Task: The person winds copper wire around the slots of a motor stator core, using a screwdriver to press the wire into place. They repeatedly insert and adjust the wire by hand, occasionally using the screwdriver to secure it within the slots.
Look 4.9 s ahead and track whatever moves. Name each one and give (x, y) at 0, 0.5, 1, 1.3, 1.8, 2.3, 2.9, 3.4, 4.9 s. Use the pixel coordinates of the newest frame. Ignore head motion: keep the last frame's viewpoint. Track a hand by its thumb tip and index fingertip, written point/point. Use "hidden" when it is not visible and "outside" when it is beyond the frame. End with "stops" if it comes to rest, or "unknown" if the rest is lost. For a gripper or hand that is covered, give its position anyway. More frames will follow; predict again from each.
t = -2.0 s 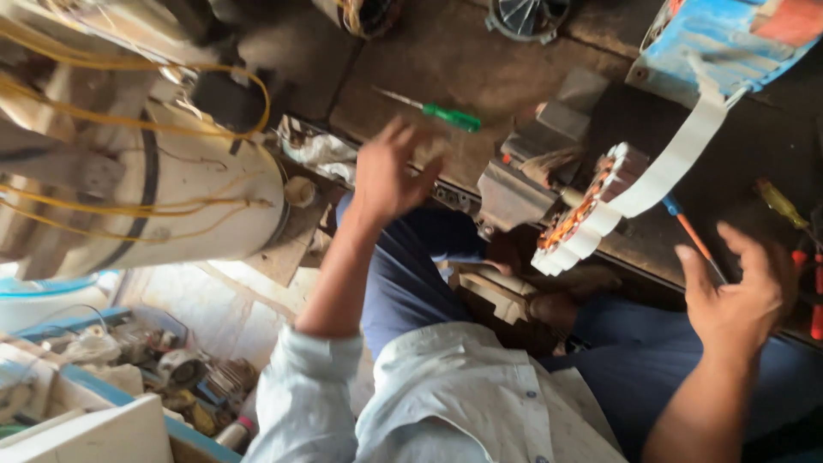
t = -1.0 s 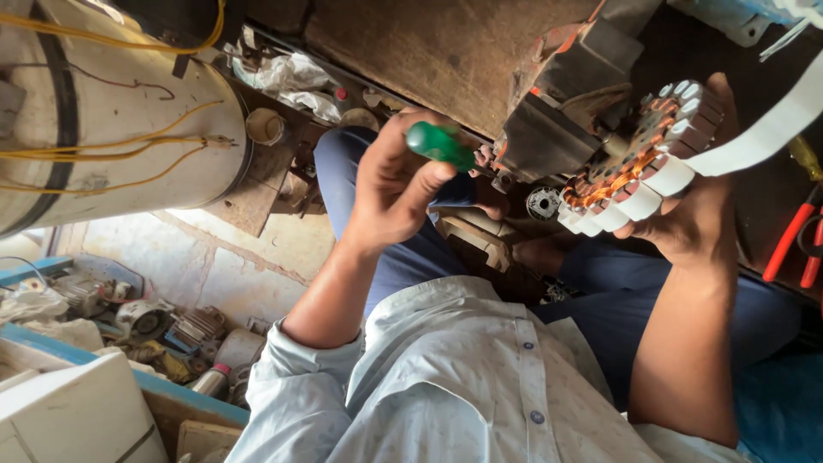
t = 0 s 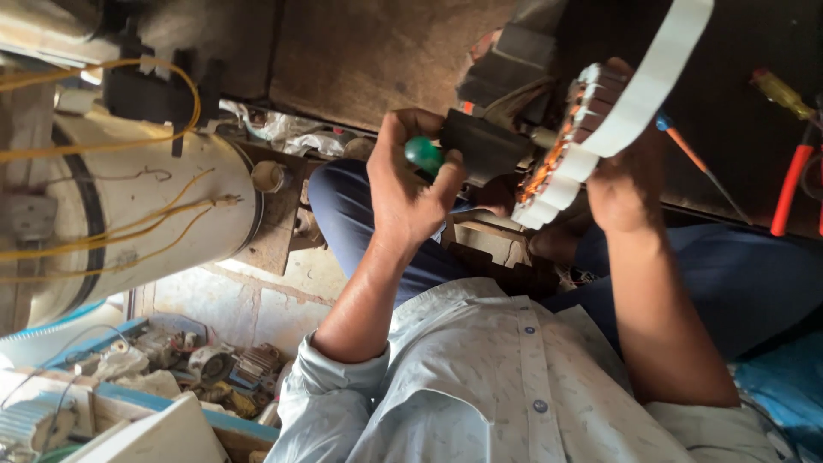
green-handled screwdriver: (427, 158) (421, 155) (400, 159) (393, 162) (400, 160) (435, 171) (461, 176) (334, 86) (426, 169)
copper-wound stator core: (566, 148) (557, 147) (549, 147) (560, 147) (555, 150) (561, 144) (565, 142) (572, 146) (550, 165)
white insulation paper strip: (656, 75) (640, 67) (621, 73) (569, 89) (445, 52) (478, 310) (485, 319) (504, 319) (589, 99)
left hand: (452, 154)/(434, 122) (453, 150)/(438, 119) (417, 126)/(439, 101) (406, 120)/(383, 114) (342, 122)/(384, 123) (412, 162)/(411, 144) (479, 177)/(456, 159) (247, 72)/(291, 62) (412, 162)/(404, 136)
right hand: (615, 156)/(611, 71) (598, 130)/(576, 112) (579, 135)/(580, 92) (573, 146)/(597, 69) (571, 153)/(600, 65) (586, 150)/(598, 62) (576, 141)/(595, 53) (643, 199)/(699, 140) (555, 231)/(622, 92)

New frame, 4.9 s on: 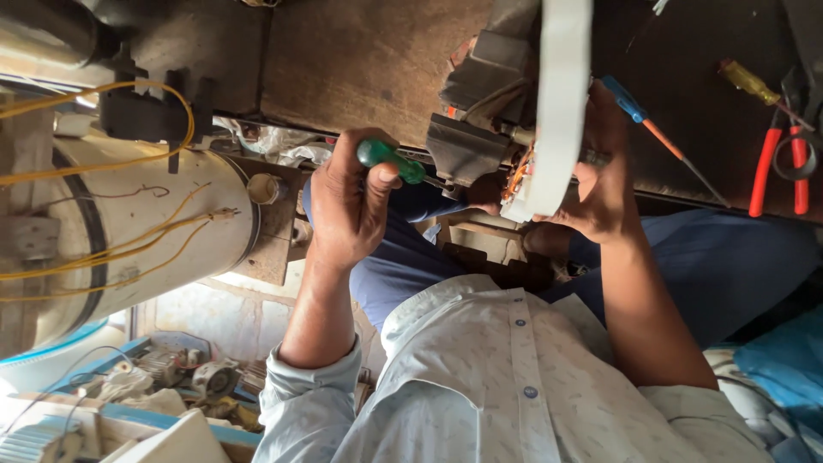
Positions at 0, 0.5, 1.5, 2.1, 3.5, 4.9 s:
green-handled screwdriver: (411, 171) (453, 180) (420, 171) (366, 59) (383, 48) (383, 48)
copper-wound stator core: (530, 161) (539, 144) (547, 135) (547, 135) (556, 129) (550, 136)
white insulation paper strip: (562, 96) (583, 120) (538, 48) (614, 117) (525, 290) (509, 286)
left hand: (398, 165)/(389, 141) (453, 188)/(445, 159) (424, 172)/(395, 156) outside/(345, 21) (543, 203)/(519, 122) (520, 204)/(513, 153)
right hand: (539, 223)/(593, 88) (513, 236)/(521, 163) (544, 217)/(599, 129) (584, 145)/(583, 138) (605, 165)/(610, 160) (573, 157)/(585, 144)

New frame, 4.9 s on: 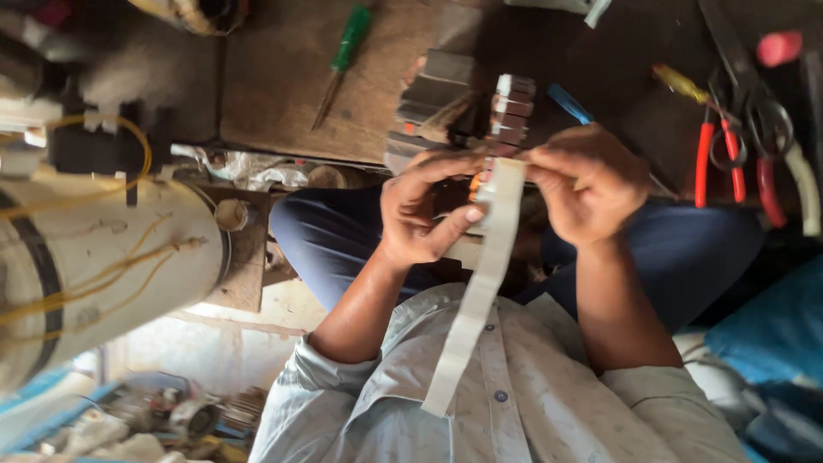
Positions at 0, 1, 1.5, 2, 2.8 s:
copper-wound stator core: (505, 144) (463, 151) (468, 154) (475, 154) (504, 145)
white insulation paper strip: (478, 293) (426, 295) (435, 294) (450, 292) (577, 51)
left hand: (482, 212)/(470, 162) (450, 218)/(435, 170) (453, 222)/(439, 176) (459, 222)/(446, 179) (478, 212)/(471, 166)
right hand: (527, 163)/(536, 150) (507, 217)/(522, 204) (508, 230)/(523, 219) (512, 228)/(530, 214) (532, 159)/(534, 143)

